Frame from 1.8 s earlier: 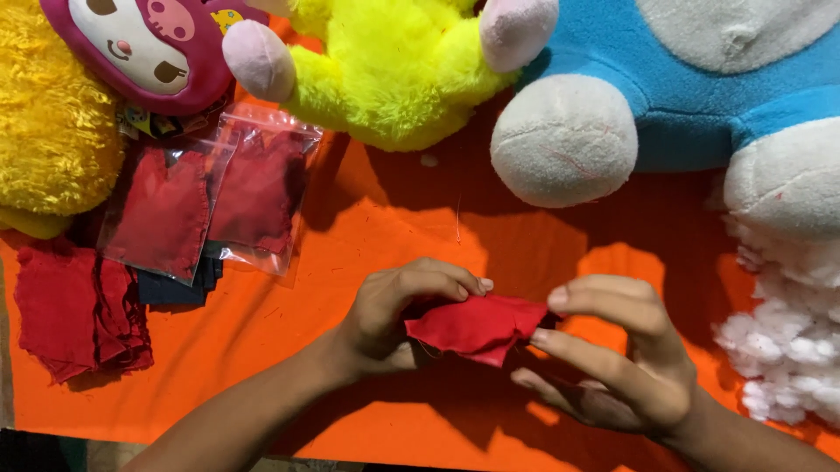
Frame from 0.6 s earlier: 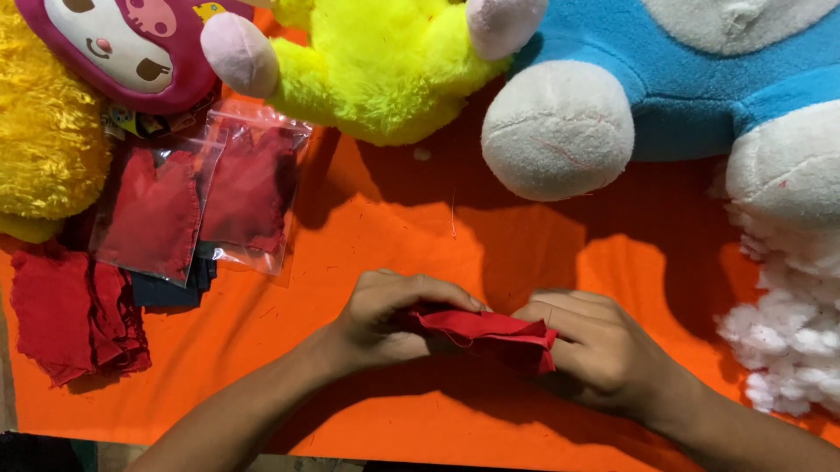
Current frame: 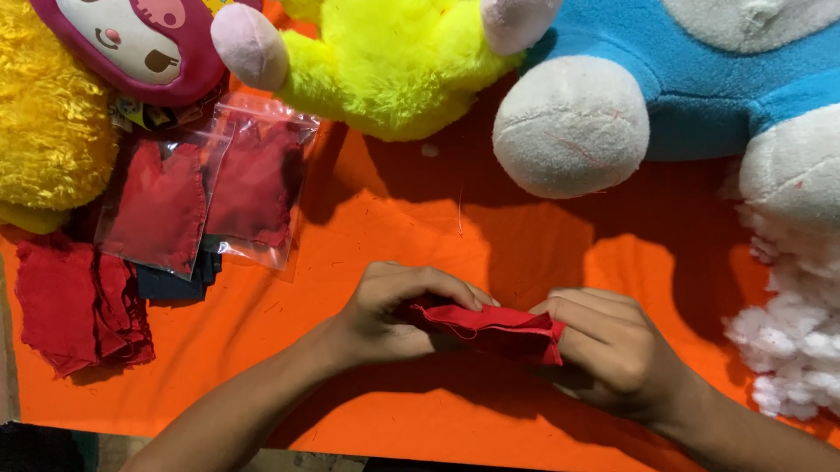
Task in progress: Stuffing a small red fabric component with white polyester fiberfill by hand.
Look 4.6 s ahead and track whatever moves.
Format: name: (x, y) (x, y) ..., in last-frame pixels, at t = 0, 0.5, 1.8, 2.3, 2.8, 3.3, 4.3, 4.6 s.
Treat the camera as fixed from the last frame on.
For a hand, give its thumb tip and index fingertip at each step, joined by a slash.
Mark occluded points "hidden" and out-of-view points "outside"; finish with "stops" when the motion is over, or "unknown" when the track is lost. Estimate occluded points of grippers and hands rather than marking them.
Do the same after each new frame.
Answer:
small red fabric pouch: (488, 330) (487, 332) (491, 336) (489, 334) (494, 372) (493, 383) (487, 347) (480, 326)
left hand: (476, 340)/(473, 308) (475, 345)/(473, 307) (478, 363)/(486, 318) (476, 349)/(502, 315) (476, 378)/(513, 344) (479, 372)/(520, 359) (483, 359)/(491, 327) (463, 329)/(480, 312)
right hand: (522, 351)/(535, 333) (526, 356)/(535, 344) (495, 385)/(519, 367) (507, 372)/(519, 364) (482, 400)/(515, 377) (486, 397)/(510, 388) (551, 401)/(557, 367) (720, 386)/(714, 343)

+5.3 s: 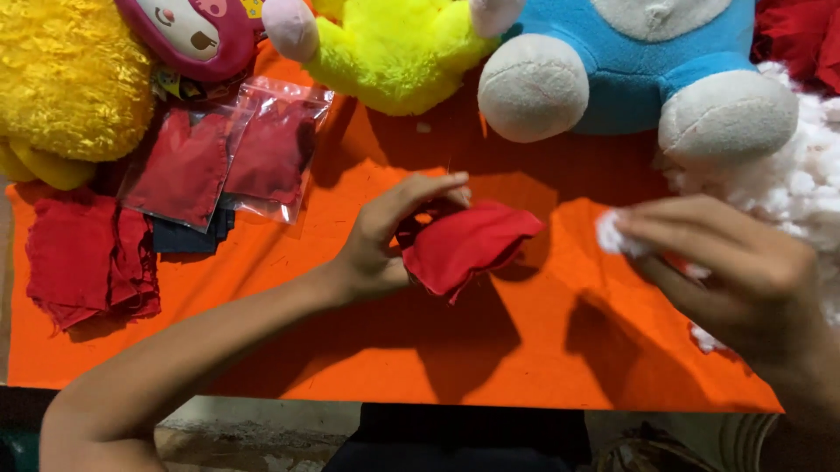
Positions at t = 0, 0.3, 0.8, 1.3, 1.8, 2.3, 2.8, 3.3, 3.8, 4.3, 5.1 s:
small red fabric pouch: (466, 245) (461, 203) (451, 246) (458, 246) (468, 264) (465, 282) stops
tuft of white fiberfill: (619, 233) (536, 211) (507, 252) (514, 228) hidden hidden hidden (573, 262) (515, 279) (514, 275) (541, 293)
left hand: (459, 253)/(459, 182) (468, 223)/(481, 175) (461, 246)/(466, 187) (462, 262)/(475, 189) (466, 261)/(483, 209) (461, 302)/(486, 234) (461, 286)/(481, 246) (454, 278)/(477, 248) (454, 281)/(476, 247) (457, 283)/(474, 247) (450, 277)/(474, 248)
right hand: (624, 255)/(618, 220) (545, 209)/(553, 191) (509, 263)/(500, 246) (522, 241)/(522, 224) (517, 271)/(495, 262) (509, 278)/(505, 268) (518, 288)/(521, 269) (580, 267)/(596, 258) (548, 293)/(528, 270) (542, 289)/(535, 282) (559, 328)/(556, 285)

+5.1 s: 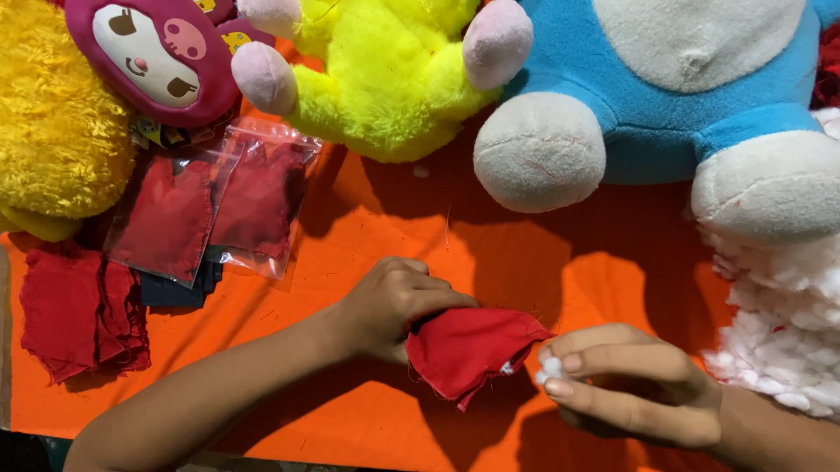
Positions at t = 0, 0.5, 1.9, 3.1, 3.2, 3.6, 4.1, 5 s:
small red fabric pouch: (471, 350) (469, 350) (466, 350) (478, 347) (478, 348) (477, 343) (483, 337) (484, 358)
tuft of white fiberfill: (549, 368) (514, 373) hidden hidden hidden hidden hidden hidden
left hand: (449, 339)/(476, 307) (449, 340)/(476, 307) (453, 344)/(478, 306) (468, 371)/(466, 334) (468, 368)/(466, 335) (464, 374)/(449, 342) (471, 367)/(427, 333) (468, 386)/(493, 331)
right hand: (568, 411)/(565, 363) (531, 376)/(525, 367) (543, 387)/(523, 352) (526, 355)/(520, 347) (515, 359)/(518, 356) (521, 358)/(512, 348) (499, 380)/(546, 354) (492, 419)/(533, 373)

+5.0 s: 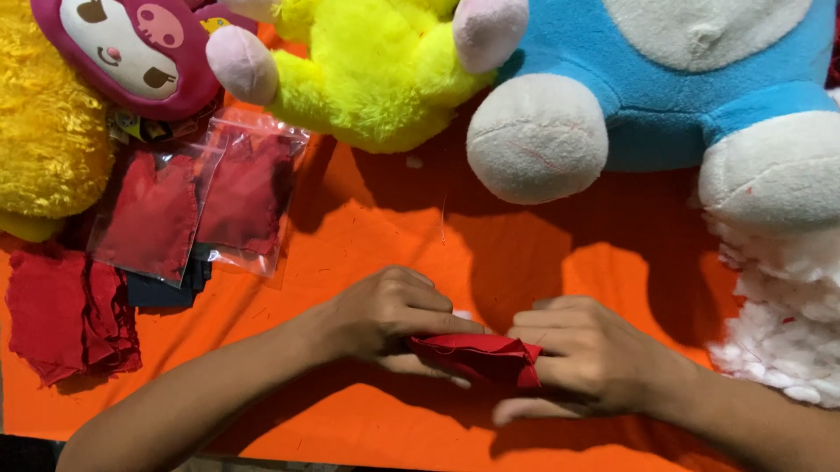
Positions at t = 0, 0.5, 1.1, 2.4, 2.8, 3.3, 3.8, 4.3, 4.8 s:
small red fabric pouch: (479, 357) (467, 352) (466, 362) (464, 331) (462, 342) (459, 336) (459, 339) (467, 352) (469, 358)
tuft of white fiberfill: hidden (501, 296) (538, 298) (538, 331) (527, 335) (521, 315) (523, 341) hidden hidden
left hand: (463, 386)/(488, 330) (444, 379)/(467, 327) (435, 378)/(459, 336) (452, 360)/(461, 310) (444, 357)/(464, 314) (451, 364)/(462, 313) (449, 360)/(464, 312) (445, 360)/(473, 320) (443, 359)/(472, 323)
right hand: (488, 420)/(530, 372) (573, 385)/(542, 340) (537, 310)/(541, 292) (544, 349)/(539, 332) (552, 355)/(530, 331) (545, 383)/(525, 336) (525, 340)/(525, 321) (522, 389)/(535, 368) (499, 409)/(525, 369)

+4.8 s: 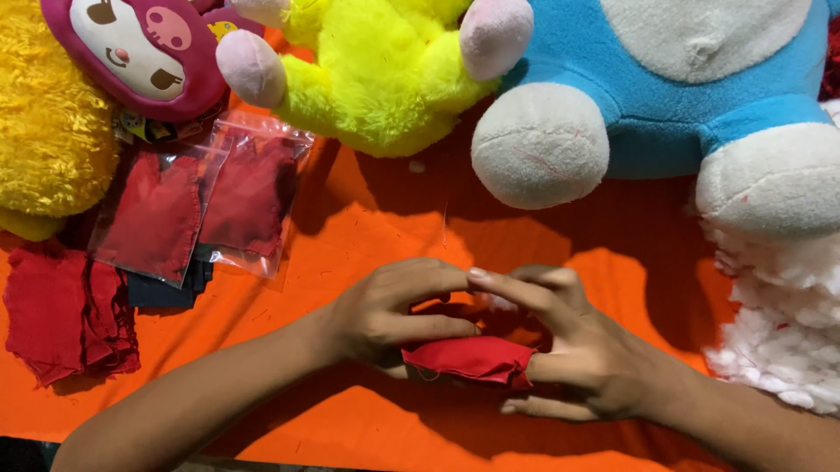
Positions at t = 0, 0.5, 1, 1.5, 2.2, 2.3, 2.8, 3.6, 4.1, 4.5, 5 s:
small red fabric pouch: (471, 359) (468, 355) (470, 349) (471, 344) (478, 359) (483, 356) (475, 360) (484, 353) (432, 273) (454, 342) (461, 336)
tuft of white fiberfill: (501, 302) (501, 302) (501, 302) (501, 302) (501, 302) (501, 302) (501, 302) (501, 302) (504, 302) (546, 315) (538, 347)
left hand: (447, 359)/(474, 324) (423, 369)/(475, 321) (441, 354)/(473, 318) (449, 362)/(480, 309) (463, 390)/(485, 328) (453, 374)/(487, 326) (460, 378)/(498, 333) (443, 337)/(481, 318) (454, 311)/(446, 254) (419, 352)/(469, 325) (439, 334)/(473, 318)
right hand: (501, 410)/(527, 371) (519, 357)/(519, 336) (522, 356)/(515, 341) (520, 365)/(518, 352) (503, 373)/(533, 367) (519, 371)/(541, 363) (500, 371)/(501, 359) (533, 371)/(544, 360) (531, 313)/(516, 289) (562, 326)/(541, 285) (574, 376)/(554, 345)

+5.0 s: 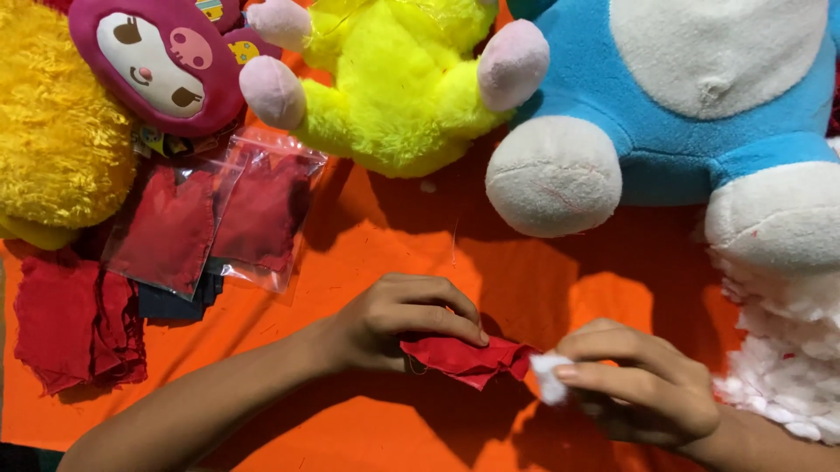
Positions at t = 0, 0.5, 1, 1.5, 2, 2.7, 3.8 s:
small red fabric pouch: (470, 358) (465, 362) (466, 356) (472, 367) (482, 374) (477, 351) (474, 346)
tuft of white fiberfill: (550, 376) (524, 375) (517, 347) (513, 371) (524, 378) (541, 387) hidden
left hand: (449, 356)/(481, 339) (458, 349)/(484, 337) (446, 373)/(487, 336) (450, 357)/(478, 354) (465, 359)/(486, 352) (463, 360)/(473, 324) (461, 363)/(469, 327)
right hand: (581, 401)/(562, 369) (535, 401)/(533, 374) (530, 370)/(512, 345) (529, 385)/(530, 352) (522, 380)/(495, 354) (536, 378)/(524, 360) (520, 396)/(525, 360)

